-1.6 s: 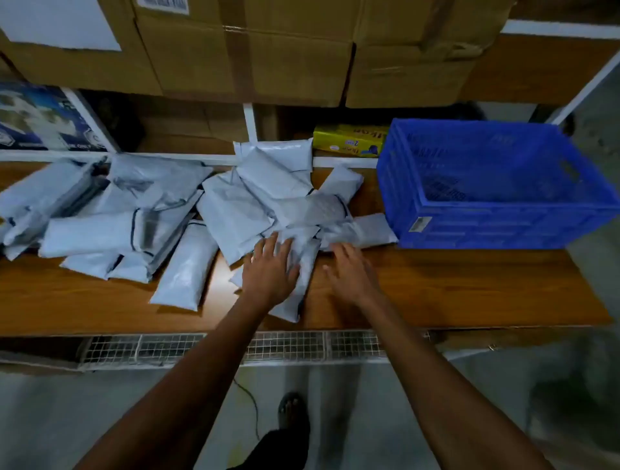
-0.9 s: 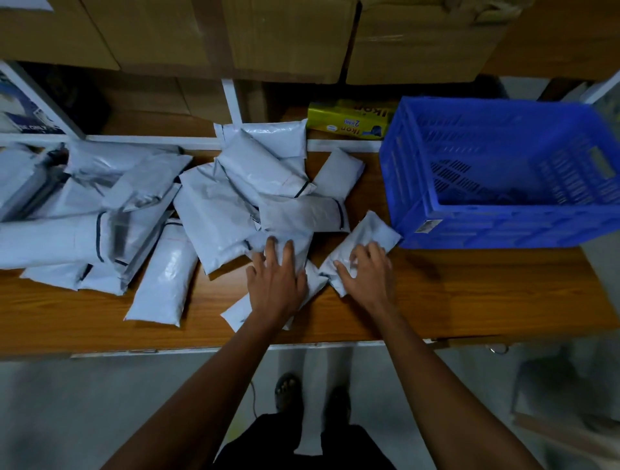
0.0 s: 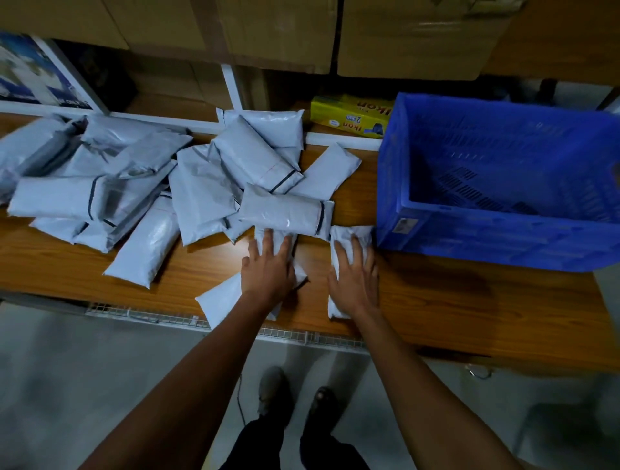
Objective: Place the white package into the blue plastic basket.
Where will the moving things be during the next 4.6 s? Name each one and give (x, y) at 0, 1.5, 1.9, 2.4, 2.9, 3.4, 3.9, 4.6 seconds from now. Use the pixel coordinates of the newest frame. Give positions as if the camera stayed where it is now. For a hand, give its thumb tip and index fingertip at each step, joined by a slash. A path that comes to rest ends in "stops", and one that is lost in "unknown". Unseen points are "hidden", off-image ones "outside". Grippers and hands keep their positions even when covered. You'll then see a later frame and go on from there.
white plastic mailer package: (273, 266) (449, 151) (423, 173) (411, 192) (421, 181) stops
white plastic mailer package: (351, 271) (489, 165) (463, 182) (458, 195) (453, 188) stops
white plastic mailer package: (235, 294) (235, 294) (235, 294) (235, 294) (235, 294) (235, 294) (255, 277) (270, 281)
white plastic mailer package: (286, 211) (286, 211) (286, 211) (286, 211) (286, 211) (307, 226) (312, 241) (328, 264)
left hand: (292, 262)/(287, 234) (469, 142)/(465, 110) (444, 166)/(428, 144) (430, 208)/(420, 169) (448, 161)/(448, 135) (305, 232)/(299, 221) (274, 269)/(256, 245) (289, 276)/(280, 246)
right hand: (330, 275)/(337, 243) (466, 156)/(481, 128) (445, 179)/(452, 158) (447, 219)/(445, 170) (446, 164)/(447, 150) (323, 203)/(318, 190) (303, 261)/(326, 236) (306, 276)/(320, 245)

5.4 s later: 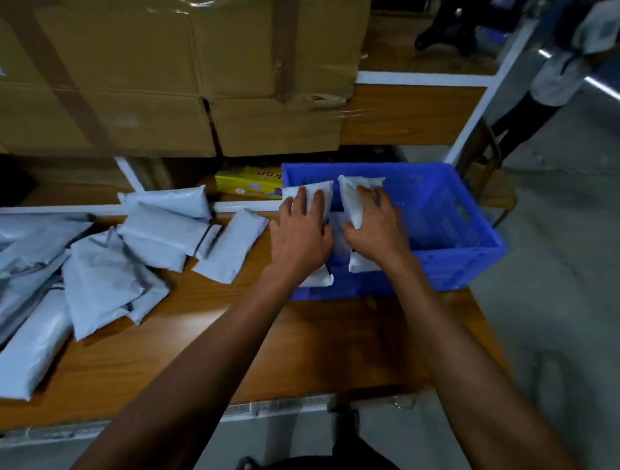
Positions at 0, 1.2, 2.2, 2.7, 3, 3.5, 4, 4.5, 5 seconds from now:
white plastic mailer package: (310, 233) (382, 240) (385, 234) stops
white plastic mailer package: (363, 221) (413, 233) stops
white plastic mailer package: (167, 231) (167, 231) (167, 231) (167, 231) (168, 227) (180, 260) (192, 289) (204, 358) (307, 266)
white plastic mailer package: (232, 245) (232, 245) (232, 245) (232, 245) (234, 240) (251, 256) (252, 288) (270, 360) (377, 269)
left hand: (326, 224)/(316, 190) (402, 244)/(386, 213) (301, 254)/(296, 243) (205, 278)/(194, 261) (199, 237)/(184, 215) (201, 254)/(192, 252) (217, 284)/(200, 256) (224, 348)/(210, 319) (333, 253)/(313, 219)
right hand: (342, 223)/(362, 188) (405, 239)/(402, 210) (324, 241)/(323, 236) (231, 278)/(232, 257) (222, 253)/(227, 229) (235, 258)/(237, 247) (225, 291)/(231, 258) (242, 349)/(248, 312) (345, 244)/(353, 210)

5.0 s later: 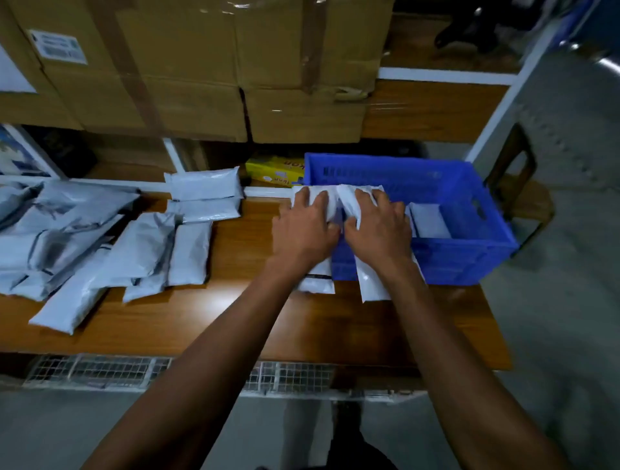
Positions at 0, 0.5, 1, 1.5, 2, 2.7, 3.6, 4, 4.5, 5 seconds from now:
white plastic mailer package: (315, 237) (397, 218) (401, 231) (403, 228) (402, 217) stops
white plastic mailer package: (376, 242) (439, 210) (438, 227) (439, 227) (436, 219) stops
white plastic mailer package: (143, 246) (143, 246) (143, 246) (143, 246) (143, 246) (154, 242) (168, 265) (191, 276) (288, 206) (331, 201)
white plastic mailer package: (191, 252) (191, 252) (191, 252) (191, 252) (191, 252) (192, 247) (229, 260) (253, 264) (346, 210) (365, 210)
left hand: (337, 224)/(323, 195) (419, 202)/(407, 184) (422, 212)/(403, 200) (421, 233)/(408, 202) (341, 241)/(338, 230) (170, 256)/(156, 237) (187, 256)/(174, 239) (209, 271)/(196, 252) (310, 207)/(298, 184) (348, 195)/(339, 180)
right hand: (350, 219)/(361, 190) (424, 196)/(433, 182) (424, 214)/(427, 193) (426, 233)/(428, 205) (359, 216)/(360, 217) (187, 259)/(190, 236) (206, 263)/(203, 235) (224, 266)/(225, 234) (328, 204)/(338, 172) (354, 200)/(361, 187)

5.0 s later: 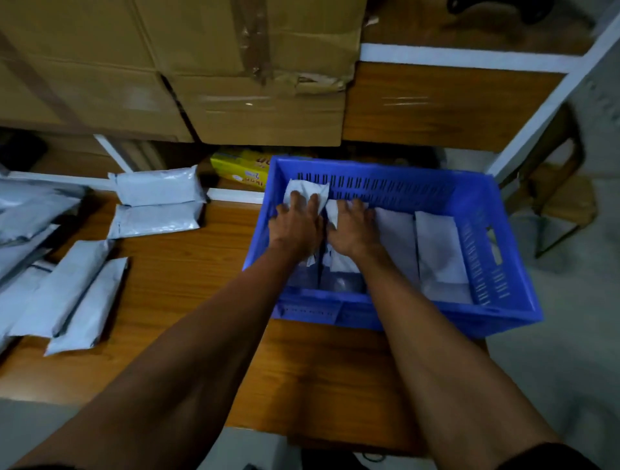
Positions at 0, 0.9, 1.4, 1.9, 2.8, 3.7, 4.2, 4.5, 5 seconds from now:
white plastic mailer package: (302, 221) (297, 248) (297, 248) hidden hidden hidden hidden hidden hidden
white plastic mailer package: (344, 235) (330, 252) (330, 252) (330, 252) (330, 252) (330, 252) hidden hidden hidden
white plastic mailer package: (63, 288) (63, 288) (63, 288) (63, 281) (97, 284) (165, 269) (301, 223) (301, 237) (300, 241)
white plastic mailer package: (92, 306) (92, 306) (92, 306) (87, 308) (149, 275) (230, 279) (355, 234) (346, 242) (344, 250)
left hand: (321, 218)/(312, 195) (298, 230)/(299, 211) (75, 315)/(72, 296) (62, 289)/(54, 269) (115, 283)/(97, 251) (172, 279)/(158, 230) (321, 224)/(315, 192) (320, 236)/(309, 209) (322, 251)/(316, 220)
right hand: (328, 224)/(340, 204) (310, 228)/(307, 208) (116, 322)/(109, 301) (45, 337)/(81, 276) (125, 288)/(141, 259) (192, 281)/(214, 234) (333, 226)/(352, 198) (327, 231)/(338, 207) (322, 246)/(334, 222)

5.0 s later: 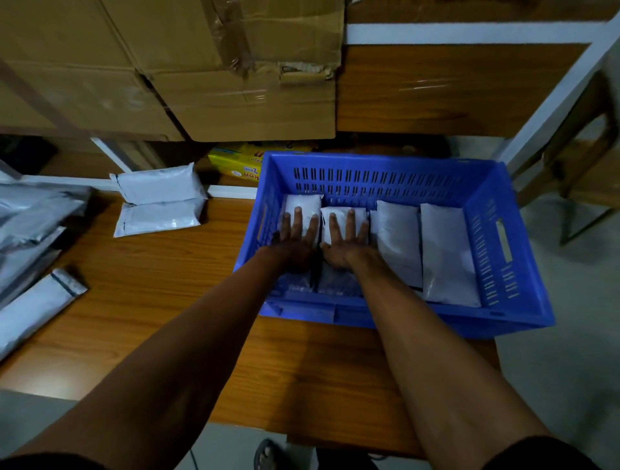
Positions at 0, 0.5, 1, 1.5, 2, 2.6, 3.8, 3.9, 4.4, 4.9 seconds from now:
white plastic mailer package: (36, 310) (36, 310) (36, 310) (39, 319) (120, 295) (105, 299) (194, 314) (244, 304) (395, 234) (396, 246)
white plastic mailer package: (159, 217) (159, 217) (159, 217) (159, 217) (150, 233) (147, 268) (238, 327) (295, 313) (458, 238) (453, 249)
left hand: (321, 248)/(314, 215) (254, 255)/(256, 234) (64, 335)/(63, 314) (44, 300)/(40, 281) (86, 257)/(71, 244) (113, 284)/(83, 261) (203, 332)/(184, 271) (261, 317)/(244, 256) (425, 231)/(412, 193) (429, 245)/(418, 201)
right hand: (320, 244)/(333, 217) (277, 235)/(276, 219) (98, 323)/(102, 304) (129, 251)/(125, 230) (136, 245)/(149, 218) (125, 277)/(128, 241) (218, 323)/(235, 265) (271, 304)/(297, 248) (443, 224)/(464, 195) (442, 244)/(444, 201)

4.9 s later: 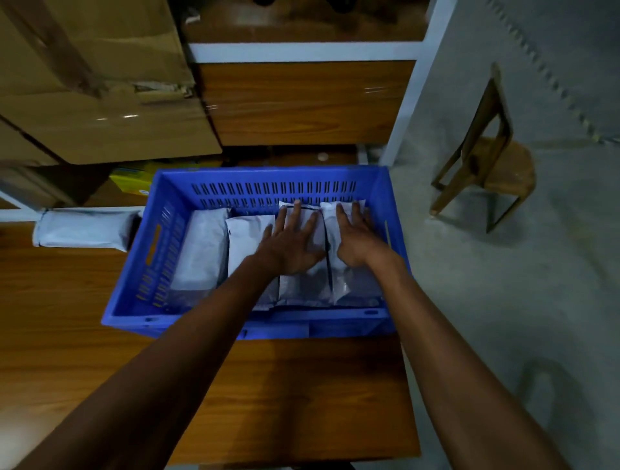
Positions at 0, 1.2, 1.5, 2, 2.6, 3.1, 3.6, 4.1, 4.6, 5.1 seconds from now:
white plastic mailer package: (302, 254) (314, 239) stops
white plastic mailer package: (85, 230) (85, 230) (85, 230) (85, 230) (63, 267) (63, 290) (71, 291) (76, 292) (92, 337) (69, 379)
white plastic mailer package: outside outside outside outside outside outside outside (15, 311) (8, 375) outside
left hand: (326, 250)/(315, 209) (192, 291)/(199, 261) (22, 361)/(36, 338) outside outside outside outside (23, 295)/outside (20, 361)/(6, 333) outside
right hand: (341, 248)/(341, 206) (211, 288)/(212, 260) (67, 344)/(61, 322) (10, 296)/(13, 267) (16, 273)/(34, 236) (7, 298)/(40, 257) (19, 298)/(51, 259) (31, 299)/(35, 261) (51, 355)/(45, 312) outside

